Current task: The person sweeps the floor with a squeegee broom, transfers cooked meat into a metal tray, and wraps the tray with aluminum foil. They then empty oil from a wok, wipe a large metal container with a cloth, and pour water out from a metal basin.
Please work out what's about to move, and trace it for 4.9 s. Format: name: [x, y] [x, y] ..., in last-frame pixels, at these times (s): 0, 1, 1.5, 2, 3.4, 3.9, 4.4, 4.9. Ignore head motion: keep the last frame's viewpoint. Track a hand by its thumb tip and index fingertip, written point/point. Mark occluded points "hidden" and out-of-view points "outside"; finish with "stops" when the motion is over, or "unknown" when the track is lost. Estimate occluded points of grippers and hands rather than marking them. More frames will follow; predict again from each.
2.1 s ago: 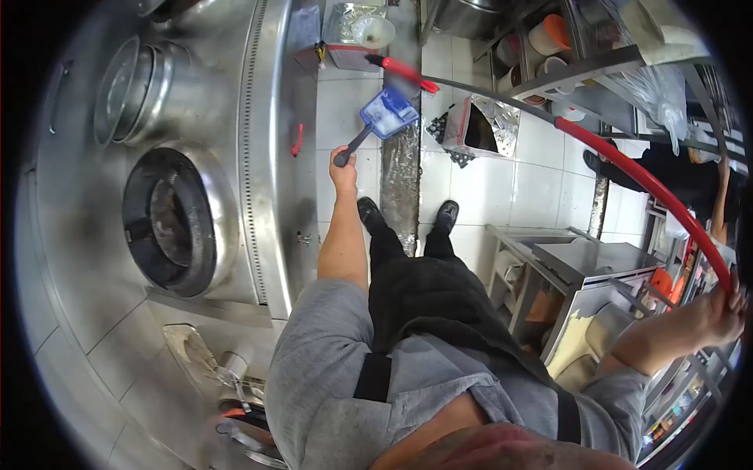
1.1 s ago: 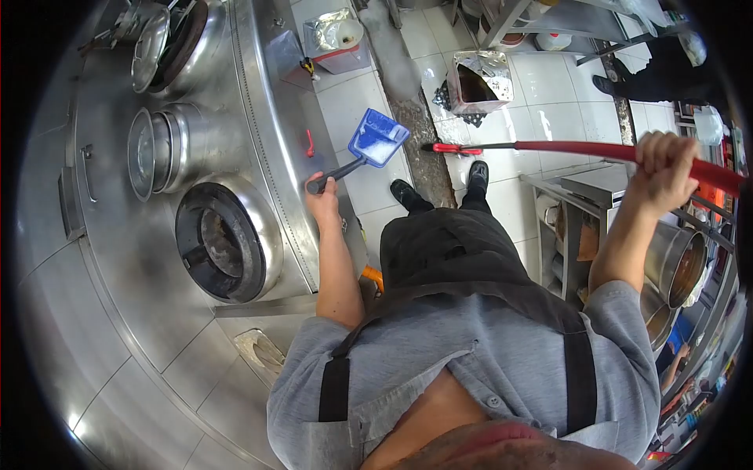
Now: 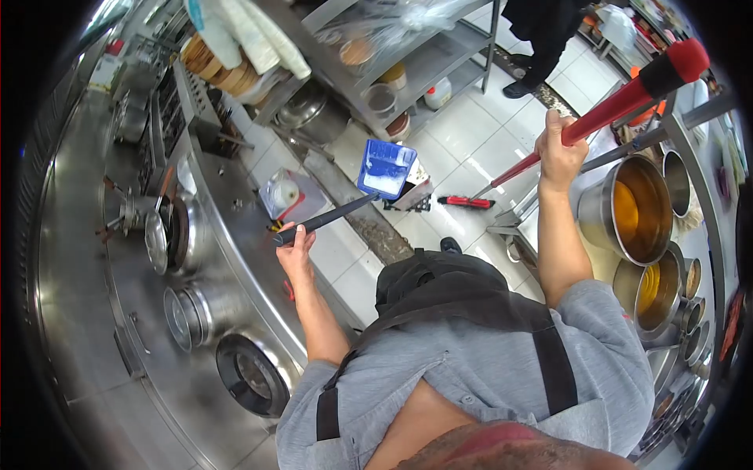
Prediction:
blue long-handled dustpan: [386, 169] [472, 115] [502, 89] [514, 65] outside outside outside [546, 27]
red squeegee broom: [532, 160] [555, 63] [578, 41] [593, 5] [611, 6] [602, 5] [608, 8] [624, 21]
left hand: [300, 227]/[293, 223] [418, 84]/[412, 81] [466, 39]/[460, 38] [497, 19]/[490, 17] outside outside outside outside
right hand: [551, 111]/[553, 133] [571, 40]/[567, 57] [606, 27]/[601, 37] [618, 5]/[615, 10] [647, 9]/[644, 13] [645, 8]/[641, 11] [643, 12]/[641, 15] [641, 16]/[638, 21]

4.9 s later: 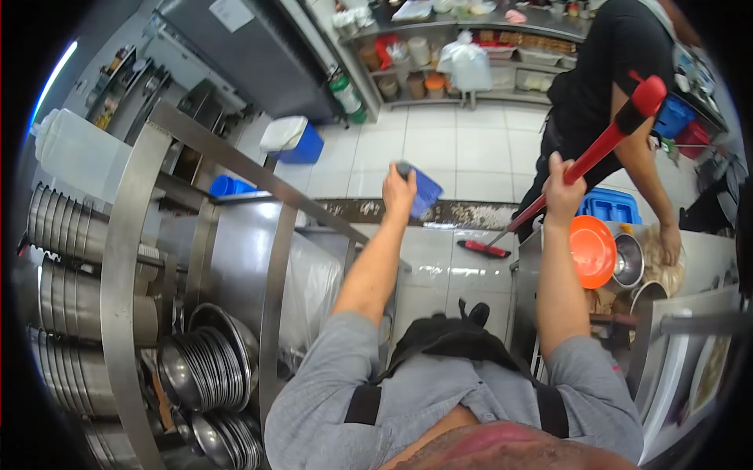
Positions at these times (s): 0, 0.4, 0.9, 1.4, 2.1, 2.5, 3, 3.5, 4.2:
blue long-handled dustpan: [422, 193] [437, 282] [417, 329] [426, 350] [408, 362] stops
red squeegee broom: [535, 207] [517, 291] [476, 420] outside outside outside [385, 463] [357, 446] [359, 448]
left hand: [413, 171]/[398, 165] [435, 276]/[426, 268] [418, 348]/[407, 341] [406, 401]/[394, 398] [392, 403]/[384, 401] [416, 431]/[403, 428] outside outside outside
right hand: [555, 157]/[555, 178] [541, 274]/[537, 293] [485, 402]/[489, 413] outside outside outside [342, 461]/[348, 453] [311, 442]/[308, 428] [338, 449]/[340, 435]

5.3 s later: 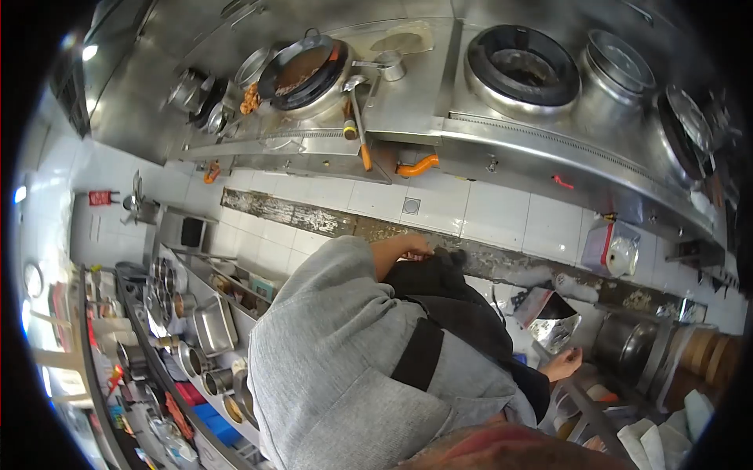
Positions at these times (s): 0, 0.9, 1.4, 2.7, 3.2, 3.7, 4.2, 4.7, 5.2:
large metal skimmer: [249, 100] [249, 100] [249, 100] [249, 100] [249, 100] [243, 100] [212, 134] [175, 258] [191, 326]
pile of fried meat pieces: [249, 99] [249, 99] [249, 99] [249, 99] [249, 99] [242, 99] [210, 134] [171, 260] [199, 330]
left hand: [430, 258]/[419, 262] [329, 172]/[324, 162] [330, 193]/[331, 188] [218, 271]/[217, 270] [204, 262]/[204, 263] [193, 244]/[193, 244] [191, 303]/[191, 310] [222, 349]/[231, 352] [224, 344]/[228, 345]
right hand: [574, 348]/[580, 347] [457, 261]/[464, 264] [399, 198]/[404, 202] [243, 187]/[247, 187] [230, 122]/[236, 127] [232, 124]/[233, 125] [217, 149]/[219, 150] [182, 224]/[187, 229] [195, 281]/[197, 285]

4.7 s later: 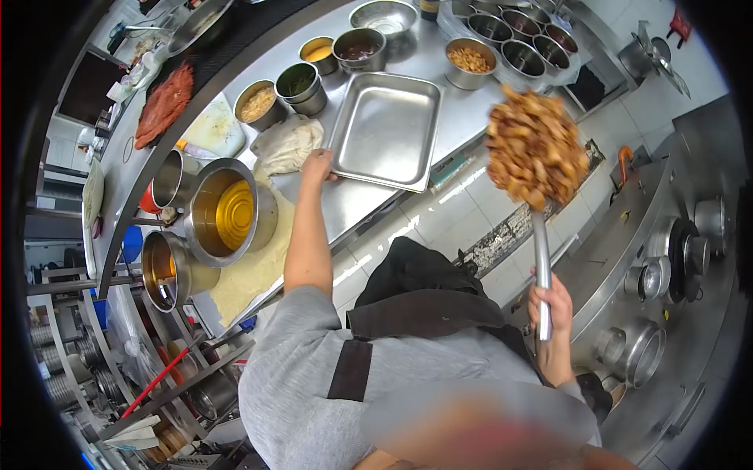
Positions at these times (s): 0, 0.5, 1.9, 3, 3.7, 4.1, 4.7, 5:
large metal skimmer: [535, 150] [400, 96] [653, 259] [654, 265] [654, 265] [654, 265] hidden hidden
pile of fried meat pieces: [535, 147] [382, 113] stops
rectangular metal tray: [386, 130] [391, 120] [390, 105] stops
left hand: [330, 150]/[327, 153] [341, 151]/[340, 154] [451, 128]/[446, 124] [428, 59]/[424, 57] [394, 41]/[391, 38] [404, 27]/[400, 28] [342, 17]/[337, 18] [329, 23]/[323, 23]
right hand: [542, 290]/[533, 270] [451, 192]/[447, 182] [607, 299]/[606, 295] [591, 263]/[596, 259] [540, 185]/[539, 184] [547, 162]/[544, 163] [557, 178]/[555, 180] [558, 167]/[556, 168]

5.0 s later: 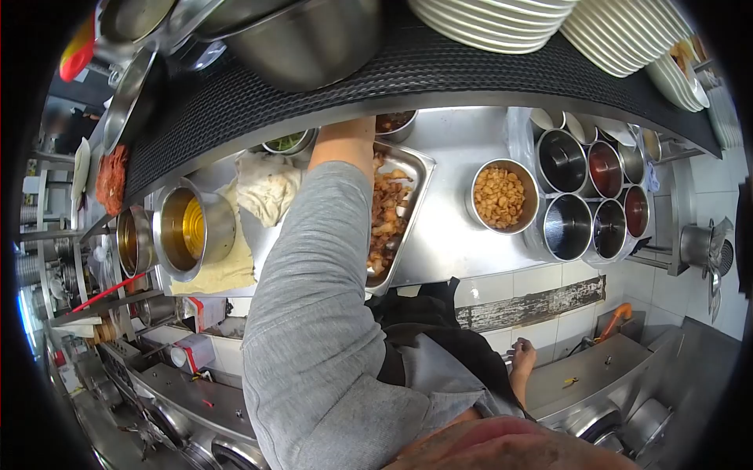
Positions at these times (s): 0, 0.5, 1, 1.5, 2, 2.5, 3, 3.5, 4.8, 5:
pile of fried meat pieces: [389, 214] [389, 214] [369, 200] [397, 207] [398, 212] [408, 216] [517, 175] [529, 189] [520, 166] [514, 160]
rectangular metal tray: [388, 215] [388, 215] [351, 213] [386, 220] [391, 221] [410, 228] [530, 180] [546, 180] [526, 178] [520, 175]
beige cloth: [267, 186] [267, 186] [263, 180] [223, 189] [249, 185] [280, 226] [436, 137] hidden [328, 212] [328, 212]
steel pot of dark sauce: [395, 123] [395, 123] [395, 123] [395, 123] [395, 123] [395, 123] [395, 123] [395, 123] [400, 149] [391, 162]
left hand: [371, 52]/[367, 47] [349, 77]/[346, 64] [271, 185]/[265, 181] [191, 194]/[196, 184] [217, 182]/[224, 174] [271, 230]/[273, 221] [472, 157]/[476, 129] [444, 87]/[444, 73] [378, 175]/[379, 175] [373, 192]/[374, 195]
right hand: [518, 342]/[517, 340] [500, 328]/[498, 331] [391, 249]/[396, 253] [436, 248]/[444, 254] [441, 245]/[447, 249] [477, 252]/[475, 247] [587, 224]/[586, 229] [601, 228]/[600, 225] [591, 212]/[593, 221] [588, 203]/[589, 209]

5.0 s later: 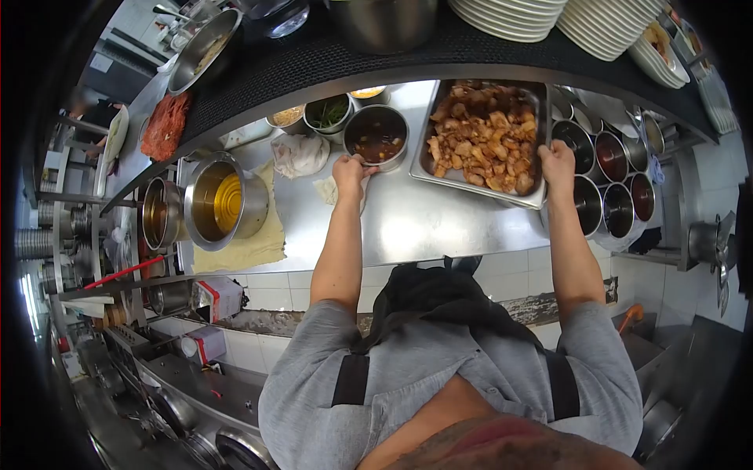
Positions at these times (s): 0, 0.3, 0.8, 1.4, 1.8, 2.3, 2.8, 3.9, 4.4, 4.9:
pile of fried meat pieces: [485, 136] [456, 123] [463, 105] [481, 96] [490, 104] [529, 108] stops
rectangular metal tray: [482, 140] [458, 124] [462, 106] [475, 99] [481, 107] [514, 105] stops
steel pot of golden fried bits: [474, 163] [474, 163] [474, 163] [509, 174] [507, 183] stops
aluminum foil sheet: hidden [605, 104] [605, 104] [605, 104] [605, 104] [606, 99] [595, 82] [631, 110] [702, 265] [692, 328]
bottle with yellow label: [493, 71] [493, 71] [493, 71] [493, 71] [493, 71] [493, 71] [493, 71] [487, 84] [520, 85] [656, 145]
left hand: [360, 158]/[361, 160] [356, 158]/[365, 170] [428, 124]/[433, 128] [436, 119]/[436, 123] [444, 140]/[444, 140] [467, 132]/[463, 130] [535, 71]/[512, 39] [531, 82]/[512, 51] [584, 110]/[587, 84] [687, 177]/[692, 150]
right hand: [541, 148]/[545, 156] [507, 128]/[512, 135] [500, 104]/[509, 108] [510, 206]/[508, 204] [538, 190]/[544, 178] [632, 123]/[636, 129] [643, 91]/[643, 89] [675, 137]/[674, 137] [696, 362]/[701, 354] [662, 409]/[661, 409]

